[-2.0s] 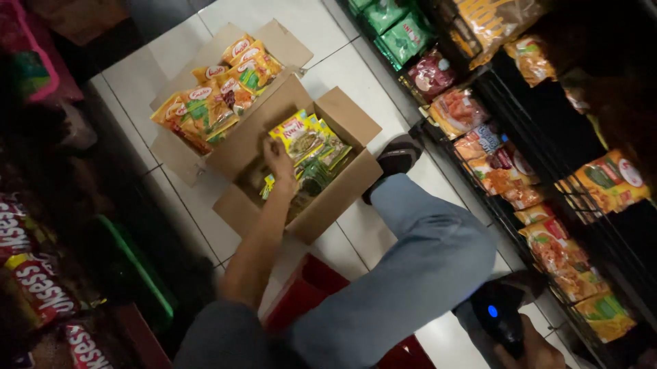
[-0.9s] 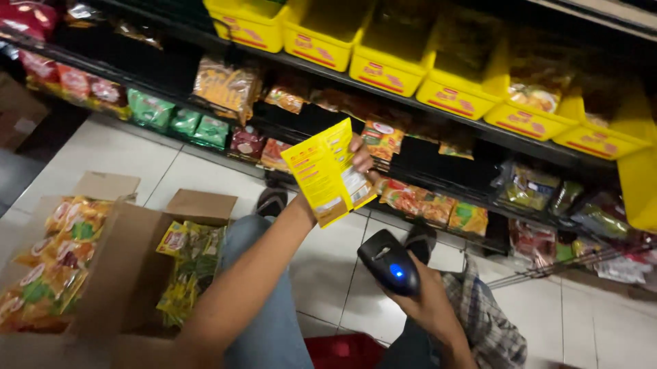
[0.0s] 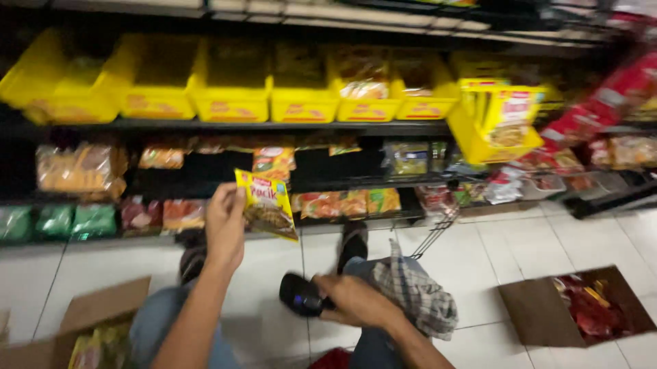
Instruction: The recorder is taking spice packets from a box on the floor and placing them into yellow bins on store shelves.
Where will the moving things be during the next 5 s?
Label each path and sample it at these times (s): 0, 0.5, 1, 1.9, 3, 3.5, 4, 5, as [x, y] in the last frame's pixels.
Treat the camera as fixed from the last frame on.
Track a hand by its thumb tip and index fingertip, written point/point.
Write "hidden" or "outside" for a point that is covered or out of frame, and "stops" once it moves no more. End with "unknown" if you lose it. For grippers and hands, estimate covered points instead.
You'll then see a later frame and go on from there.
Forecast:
black barcode scanner: [303, 295] [312, 299] [319, 297] hidden hidden hidden hidden [297, 302]
yellow and brown Racik packet: [267, 204] [463, 115] [521, 105] [519, 112] [502, 88] [492, 78] stops
yellow plastic bin: [493, 128] [493, 128] [493, 128] [479, 129] [479, 106] [473, 96] [478, 101] [478, 101]
left hand: [245, 191]/[250, 190] [422, 103]/[423, 95] [493, 87]/[492, 79] [472, 171]/[511, 135] [471, 128]/[505, 103] [466, 117]/[493, 89] [458, 147]/[485, 100] [268, 130]/[257, 89]
right hand: [324, 313]/[319, 284] [328, 317]/[327, 293] [331, 310]/[328, 286] [339, 304]/[332, 287] unknown

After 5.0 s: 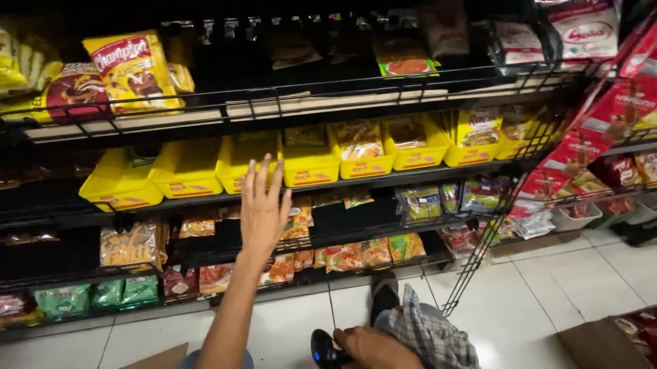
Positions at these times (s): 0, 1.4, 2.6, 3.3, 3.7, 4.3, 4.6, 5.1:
black barcode scanner: [325, 350] [314, 357] [314, 356] [311, 361] [310, 363] outside [318, 356] [347, 341]
yellow plastic bin: [309, 159] [316, 201] [305, 163] [305, 163] [305, 163] [305, 163] hidden hidden
yellow plastic bin: [249, 164] [249, 164] [247, 169] [247, 209] [246, 203] [242, 207] [242, 207] hidden
left hand: [288, 191]/[278, 162] [292, 242]/[292, 234] [262, 189]/[250, 176] [259, 246]/[253, 238] [256, 240]/[251, 227] [150, 339]/[126, 327] outside outside
right hand: [347, 363]/[345, 345] outside/[329, 352] outside/[328, 352] outside/[329, 354] outside/[328, 356] outside/[324, 363] outside/[323, 342] [363, 355]/[346, 325]

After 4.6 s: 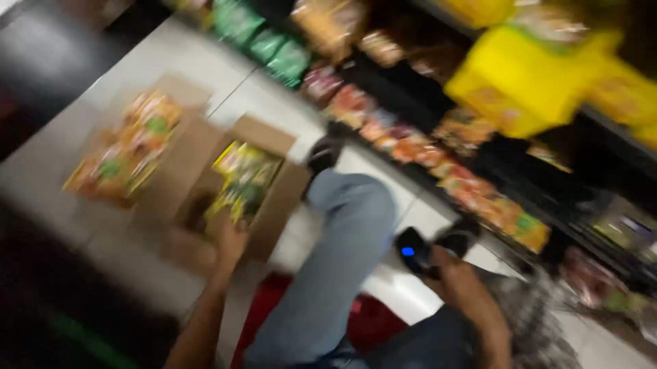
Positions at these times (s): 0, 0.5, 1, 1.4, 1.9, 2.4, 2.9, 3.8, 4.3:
black barcode scanner: [417, 252] [436, 261] [439, 260] [440, 262] [436, 261] [435, 261] [430, 261] [426, 269] [426, 266]
left hand: [241, 219]/[229, 207] [236, 240]/[226, 230] [245, 227]/[232, 221] [246, 226]/[215, 212] [230, 227]/[220, 218] [256, 227]/[256, 216] [247, 222]/[237, 205] [273, 196]/[264, 194] [243, 235]/[242, 223]
right hand: [423, 276]/[429, 248] [441, 282]/[447, 251] [441, 277]/[445, 240] [440, 277]/[447, 251] [431, 275]/[438, 245] [432, 274]/[441, 246] [431, 274]/[435, 240] [415, 277]/[423, 243] [423, 282]/[428, 245]

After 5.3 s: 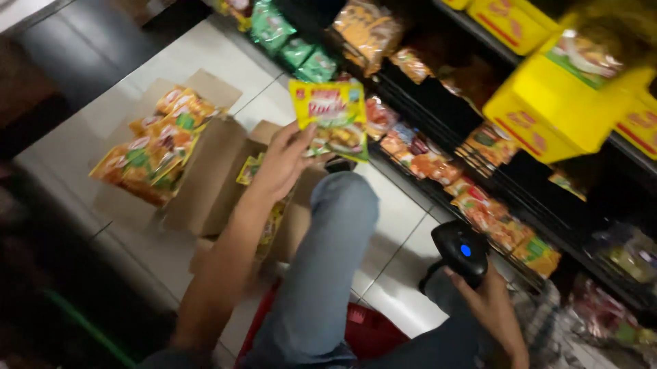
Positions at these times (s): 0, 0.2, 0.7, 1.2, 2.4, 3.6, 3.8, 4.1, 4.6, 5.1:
black barcode scanner: [460, 252] [506, 252] [540, 263] [556, 269] [519, 261] [532, 265] [533, 266] [534, 263] [584, 282] [553, 265]
yellow and green Racik packet: [330, 120] [446, 145] [498, 223] [500, 229] [473, 194] [460, 272] [464, 266] [488, 253] [507, 177] [625, 39]
left hand: [310, 128]/[322, 124] [414, 153]/[423, 152] [479, 222]/[483, 223] [472, 247]/[482, 237] [463, 196]/[473, 201] [477, 254]/[467, 279] [488, 255]/[490, 277] [497, 271]/[498, 242] [490, 179]/[484, 173] [633, 17]/[616, 13]
right hand: [452, 274]/[461, 254] [481, 264]/[489, 247] [495, 265]/[509, 250] [515, 269]/[533, 263] [487, 262]/[494, 259] [500, 277]/[513, 264] [497, 270]/[506, 260] [509, 265]/[526, 260] [547, 274]/[543, 266] [521, 261]/[533, 257]

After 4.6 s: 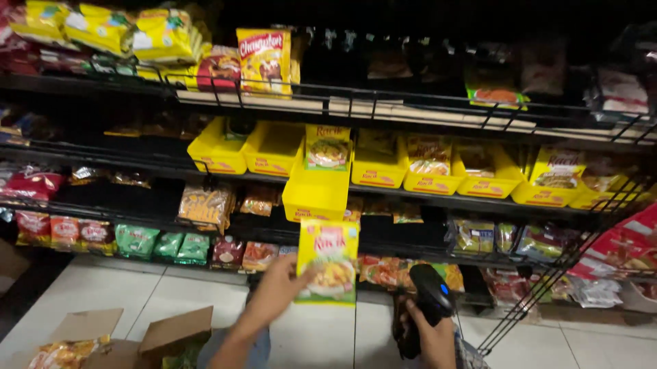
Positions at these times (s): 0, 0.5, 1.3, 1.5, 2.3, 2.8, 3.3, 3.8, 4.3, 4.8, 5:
black barcode scanner: [431, 293] [418, 293] [411, 292] [412, 293] [413, 294] [411, 294] [414, 292] [413, 296] [414, 298] [416, 310] [403, 315]
yellow and green Racik packet: [327, 261] [314, 164] [321, 156] [322, 159] [327, 154] [326, 153] [326, 151] [328, 152] [323, 163] stops
left hand: [316, 271]/[315, 268] [303, 160]/[300, 158] [308, 152]/[289, 144] [312, 159]/[306, 139] [348, 179]/[331, 185] [344, 176]/[336, 175] [339, 180]/[332, 180] [329, 175]/[325, 170] [199, 247]/[201, 232] outside outside
right hand: [409, 305]/[406, 300] [399, 305]/[405, 296] [393, 307]/[395, 298] [393, 309]/[397, 297] [395, 311]/[398, 304] [394, 311]/[397, 303] [396, 310]/[398, 301] [397, 314]/[397, 309] [397, 316]/[398, 312] [398, 319]/[401, 311] [385, 323]/[383, 314]

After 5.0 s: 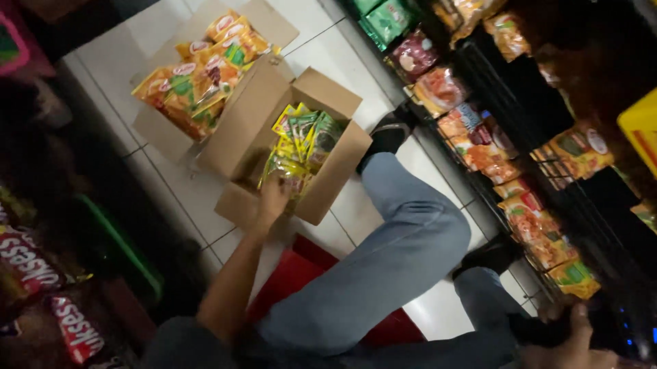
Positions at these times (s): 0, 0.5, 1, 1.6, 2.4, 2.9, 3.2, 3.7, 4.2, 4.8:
black barcode scanner: [611, 333] [584, 326] [584, 321] [612, 330] [608, 320] [632, 338] [620, 330] [566, 307] [572, 310] [619, 336]
yellow and green Racik packet: hidden hidden [292, 179] [304, 122] [544, 293] [571, 276] [568, 259] [569, 211] [556, 217] [524, 299]
left hand: [285, 183]/[283, 173] [288, 183]/[274, 165] [290, 189]/[284, 187] [276, 128]/[274, 124] [530, 285]/[548, 290] [559, 295]/[559, 289] [541, 278]/[553, 258] [544, 235]/[551, 217] [531, 226]/[542, 212] [543, 287]/[538, 312]
right hand: [573, 311]/[579, 302] [590, 310]/[586, 306] [576, 302]/[575, 296] [574, 311]/[582, 310] [561, 312]/[585, 299] [585, 317]/[605, 315] [576, 315]/[588, 313] [535, 308]/[535, 303] [537, 306]/[537, 299] [571, 322]/[591, 319]

